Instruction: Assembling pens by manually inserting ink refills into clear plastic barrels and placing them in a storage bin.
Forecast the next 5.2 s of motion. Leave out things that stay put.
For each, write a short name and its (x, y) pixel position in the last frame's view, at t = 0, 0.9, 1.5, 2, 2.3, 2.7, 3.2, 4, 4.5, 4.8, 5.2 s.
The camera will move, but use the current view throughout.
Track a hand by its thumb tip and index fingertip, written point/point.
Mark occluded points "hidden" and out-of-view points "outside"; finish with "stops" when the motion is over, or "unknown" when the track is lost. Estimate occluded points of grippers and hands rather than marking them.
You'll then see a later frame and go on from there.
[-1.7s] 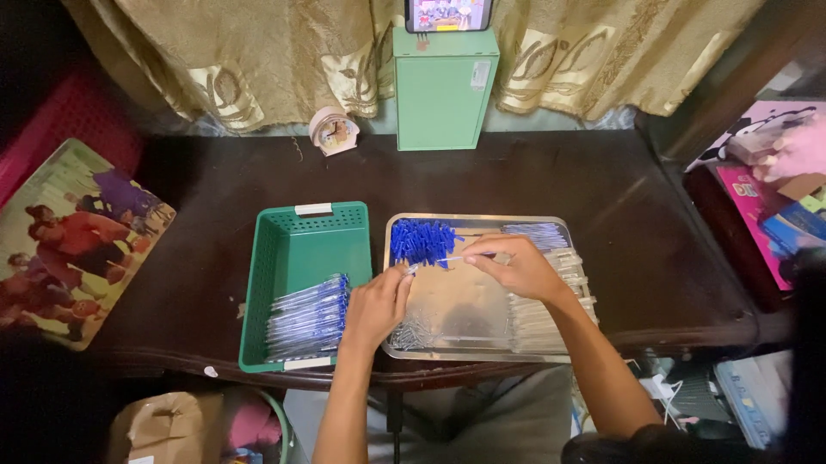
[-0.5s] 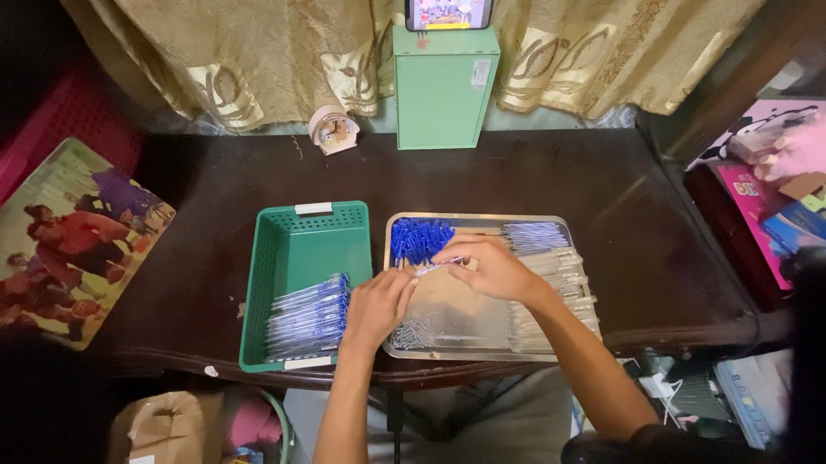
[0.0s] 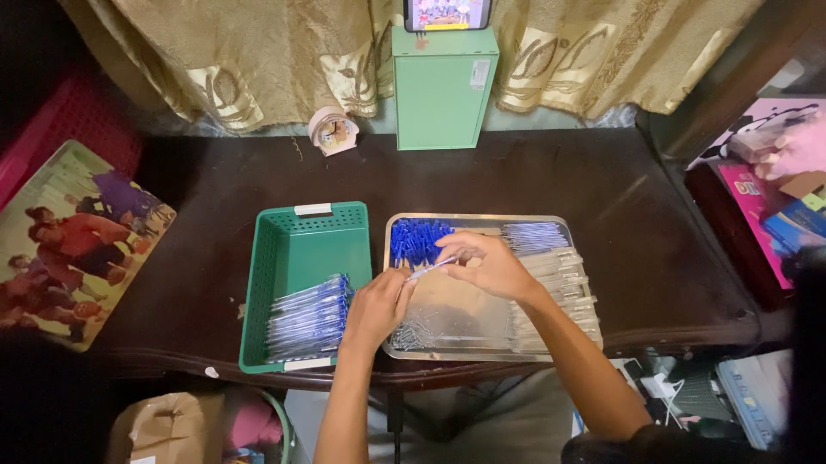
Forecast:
blue pen clicker: hidden hidden hidden hidden hidden hidden (445, 230) (435, 254) (425, 264) (421, 268) (417, 269)
right hand: (446, 274)/(439, 241) (452, 240)/(451, 232) (435, 221)/(442, 215) (438, 223)/(442, 221) (438, 223)/(442, 223) (439, 223)/(441, 223) (436, 218)/(447, 208) (446, 246)/(447, 239) (439, 258)/(441, 249) (436, 263)/(437, 255) (425, 267)/(428, 258)

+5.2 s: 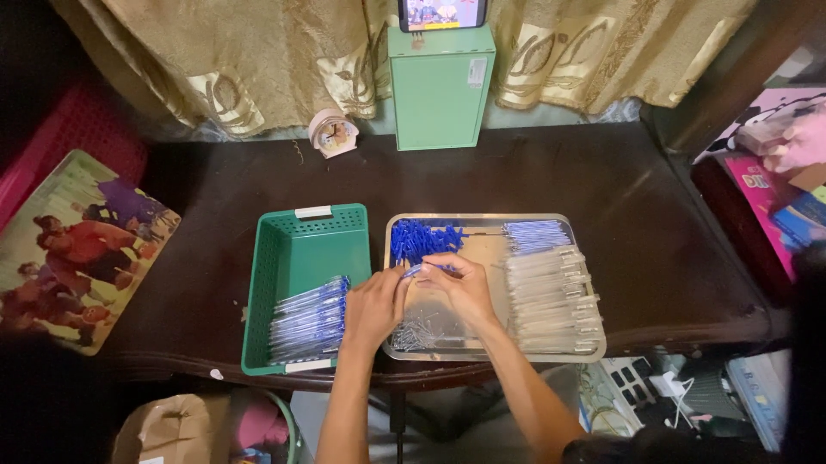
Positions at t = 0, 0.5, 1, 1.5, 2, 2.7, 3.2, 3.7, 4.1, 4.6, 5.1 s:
clear pen barrel: (404, 276) (405, 275) (406, 279) (392, 272) (325, 297) (318, 301) hidden hidden hidden hidden hidden
blue pen clicker: (417, 269) (416, 270) (419, 273) (405, 266) (348, 291) hidden hidden hidden hidden hidden hidden
left hand: (411, 277)/(402, 276) (410, 279)/(403, 276) (414, 281)/(407, 277) (400, 273)/(398, 266) (327, 303)/(337, 296) (311, 320)/(328, 309) (310, 330)/(325, 321) (475, 299)/(484, 297) (538, 284)/(542, 275) (546, 288)/(546, 284) (527, 287)/(520, 277)
right hand: (425, 267)/(427, 258) (425, 269)/(426, 258) (430, 271)/(428, 261) (485, 265)/(482, 257) (516, 261)/(513, 253) (521, 267)/(518, 261) (533, 267)/(530, 261) (565, 256)/(563, 248) (592, 261)/(589, 254) (599, 264)/(596, 258) (588, 268)/(586, 260)

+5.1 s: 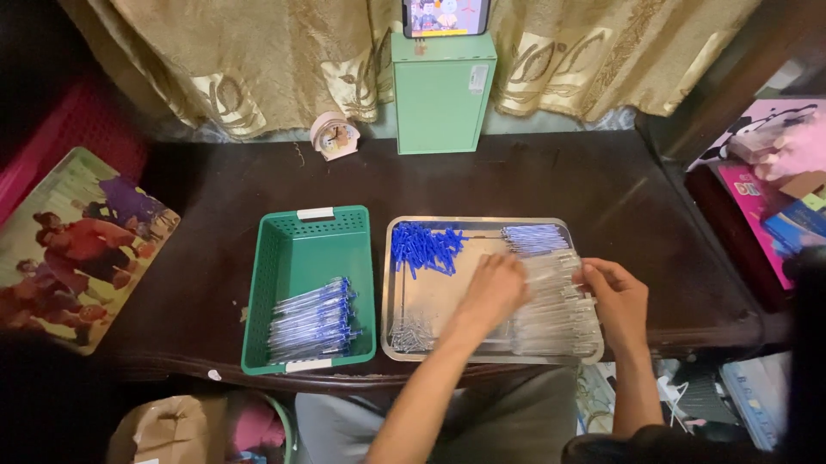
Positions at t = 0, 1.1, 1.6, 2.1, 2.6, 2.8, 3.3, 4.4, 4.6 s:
clear pen barrel: (527, 268) (413, 284) (412, 288) stops
small metal spring: hidden hidden hidden (449, 318) (463, 277) (461, 272) (444, 280) hidden hidden
left hand: (525, 289)/(517, 279) (413, 292)/(409, 290) (414, 294)/(412, 293) (413, 293)/(413, 288) (416, 295)/(417, 290) stops
right hand: (585, 270)/(583, 263) (440, 344)/(437, 331) (438, 342)/(438, 338) (448, 321)/(445, 316) (466, 277)/(459, 271) (466, 268)/(465, 259) (455, 275)/(455, 267) (443, 283)/(438, 271) (465, 266)/(458, 254)

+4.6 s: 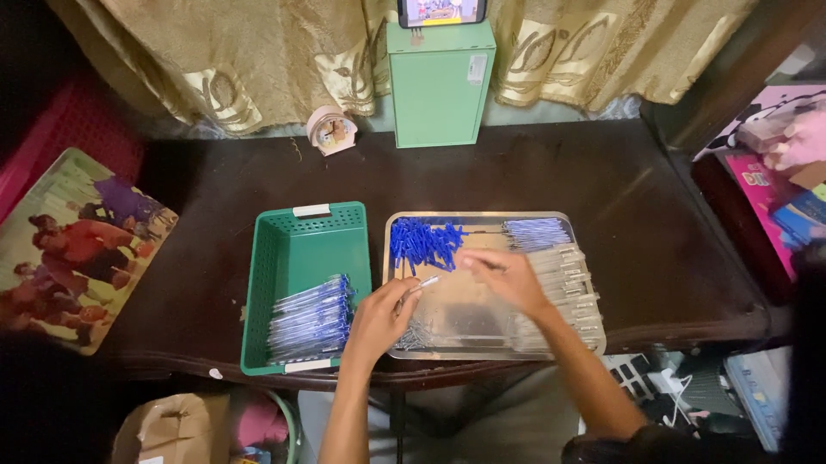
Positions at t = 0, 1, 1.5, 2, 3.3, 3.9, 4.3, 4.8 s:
clear pen barrel: (413, 290) (417, 285) (417, 285) (413, 283) (408, 279) (409, 279) (410, 279) (403, 273)
ink refill: hidden (535, 221) (536, 211) (489, 230) (460, 254) (435, 266) (422, 271) hidden
left hand: (419, 295)/(420, 288) (420, 292)/(421, 287) (419, 293)/(420, 288) (418, 290)/(418, 284) (414, 285)/(414, 277) (415, 286)/(416, 279) (415, 285)/(415, 277) (408, 280)/(405, 273)
right hand: (468, 262)/(461, 250) (546, 224)/(547, 223) (554, 221)/(548, 217) (505, 233)/(500, 229) (487, 256)/(475, 252) (456, 264)/(443, 257) (457, 266)/(445, 244) (473, 242)/(468, 230)

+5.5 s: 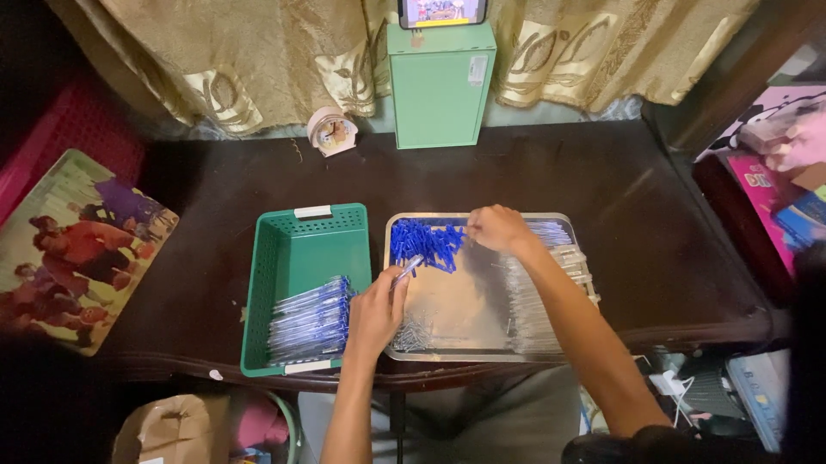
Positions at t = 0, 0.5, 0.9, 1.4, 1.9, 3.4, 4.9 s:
blue pen clicker: hidden hidden (449, 230) (448, 212) (435, 254) (422, 272) (428, 268)
right hand: (472, 233)/(471, 229) (447, 234)/(452, 229) (446, 238)/(454, 235) (447, 222)/(447, 224) (439, 249)/(442, 247) (432, 259)/(422, 271) (446, 265)/(434, 259)

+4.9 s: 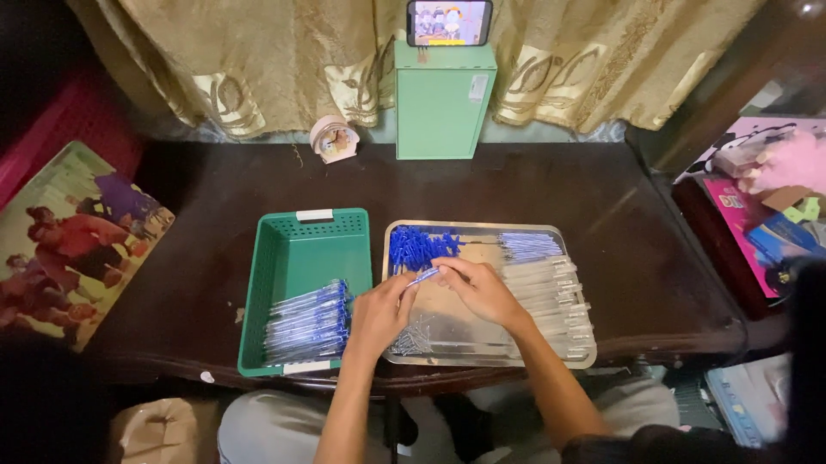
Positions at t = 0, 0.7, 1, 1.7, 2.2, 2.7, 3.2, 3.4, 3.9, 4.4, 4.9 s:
ink refill: hidden hidden hidden hidden hidden hidden (527, 236) (510, 241) (483, 267) stops
right hand: (446, 271)/(434, 265) (478, 263)/(462, 251) (502, 249)/(493, 242) (534, 224)/(529, 218) (534, 240)/(531, 236) (534, 239)/(531, 239) (532, 240)/(531, 237) (509, 248)/(508, 240) (479, 274)/(473, 270) stops

